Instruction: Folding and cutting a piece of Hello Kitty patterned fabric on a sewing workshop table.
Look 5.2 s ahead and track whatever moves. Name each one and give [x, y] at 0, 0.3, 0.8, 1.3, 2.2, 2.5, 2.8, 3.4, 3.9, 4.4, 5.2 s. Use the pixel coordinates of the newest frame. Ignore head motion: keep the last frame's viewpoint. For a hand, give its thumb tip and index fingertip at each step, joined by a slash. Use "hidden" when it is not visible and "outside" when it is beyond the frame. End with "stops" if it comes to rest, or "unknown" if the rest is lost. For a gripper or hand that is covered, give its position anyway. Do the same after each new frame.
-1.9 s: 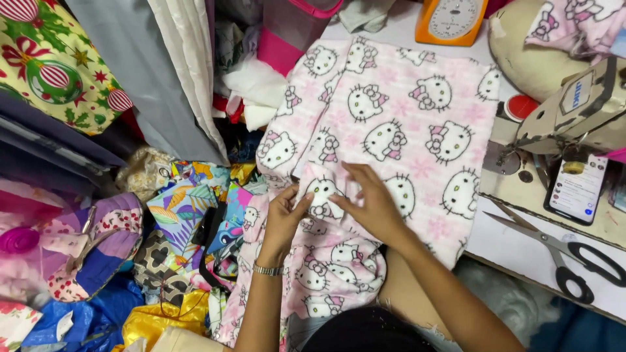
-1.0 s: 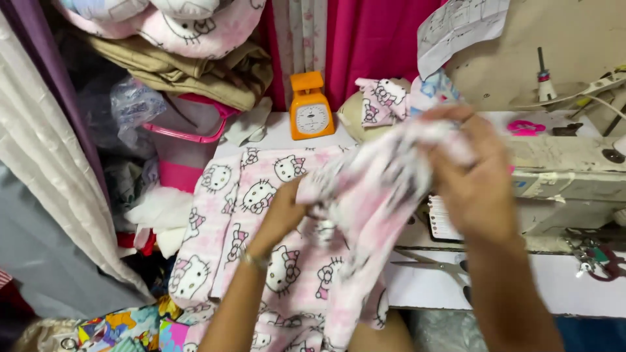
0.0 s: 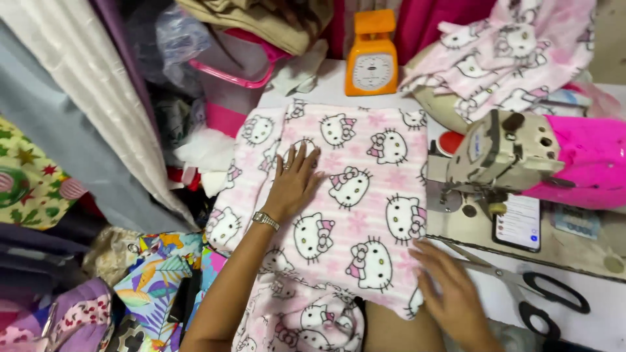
folded pink Hello Kitty fabric panel: [347, 200] [327, 204] [342, 200] [326, 190] [330, 202] [320, 195] [319, 190] [320, 186] [323, 189] stops
long crumpled Hello Kitty fabric: [240, 186] [217, 208] [285, 338] stops
black-handled scissors: [514, 282] [514, 282] [514, 282] [514, 282] [514, 282] [514, 282] [514, 282] [514, 282] [509, 300] outside outside
left hand: [324, 173]/[318, 146] [258, 150]/[251, 147] [305, 117]/[286, 110] [272, 106]/[262, 94] [263, 150]/[246, 133] [289, 149]/[288, 118] [302, 151]/[290, 129] [351, 220]/[356, 185] [370, 318]/[371, 309] [372, 300]/[372, 298] [401, 299]/[395, 322]
right hand: [419, 272]/[410, 252] [399, 281]/[394, 265] [409, 127]/[424, 118] [391, 107]/[410, 94] [394, 126]/[403, 113] [346, 132]/[362, 109] [335, 142]/[356, 120] [539, 299]/[547, 283] [533, 350]/[533, 308] outside outside

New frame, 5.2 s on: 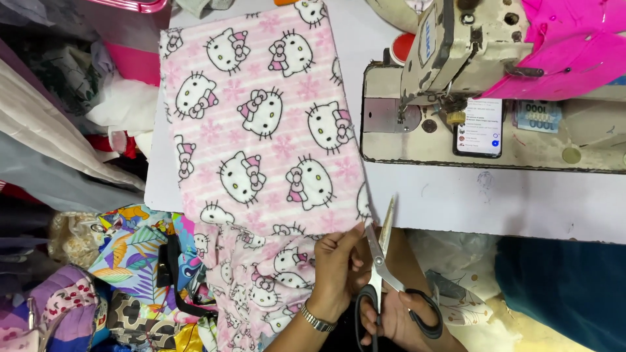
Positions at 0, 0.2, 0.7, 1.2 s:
folded pink Hello Kitty fabric panel: [262, 122] [263, 121] [267, 124] [271, 136]
black-handled scissors: [381, 274] [381, 275] [378, 260] [379, 261]
left hand: [364, 225]/[359, 249] [355, 218]/[350, 247] [362, 226]/[350, 265] [357, 247]/[349, 280]
right hand: [399, 293]/[370, 284] [400, 301]/[362, 292] [391, 278]/[361, 276] [389, 275]/[363, 276]

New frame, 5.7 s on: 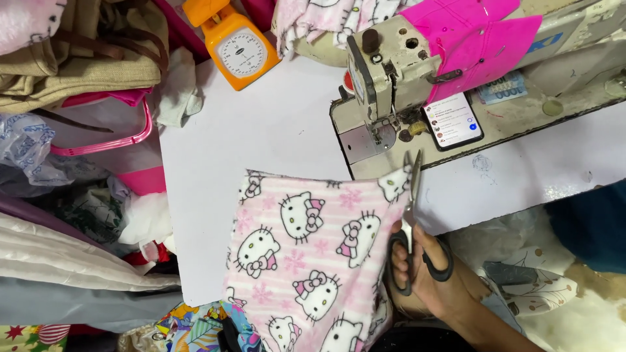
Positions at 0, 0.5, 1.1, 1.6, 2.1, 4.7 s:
folded pink Hello Kitty fabric panel: [308, 259] [257, 269] [92, 301] [78, 153] [281, 214] [281, 214]
black-handled scissors: [412, 220] [506, 193] [347, 235] stops
right hand: [415, 228]/[394, 231] [482, 208]/[483, 192] [494, 169]/[511, 134] [303, 161]/[262, 155] [462, 311]/[454, 289] [372, 232]/[355, 205]

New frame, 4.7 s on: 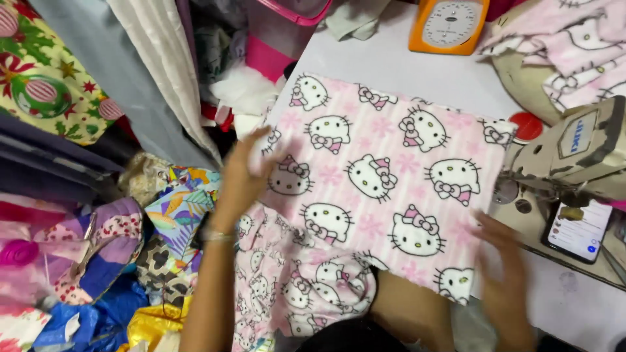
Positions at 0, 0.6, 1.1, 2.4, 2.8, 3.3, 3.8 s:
folded pink Hello Kitty fabric panel: [381, 181] [368, 175] [369, 177] [378, 176] [370, 180] [378, 180] [381, 173]
left hand: [191, 170]/[203, 171] [269, 152]/[257, 137] [268, 151]/[255, 151] [273, 141]/[274, 137] [276, 167]/[248, 138] [284, 180]/[299, 148] [416, 202]/[429, 182]
right hand: [444, 254]/[447, 222] [427, 232]/[448, 199] [423, 240]/[440, 206] [423, 242]/[422, 227] [410, 132]/[408, 123] [384, 122]/[379, 110] [430, 196]/[443, 167]

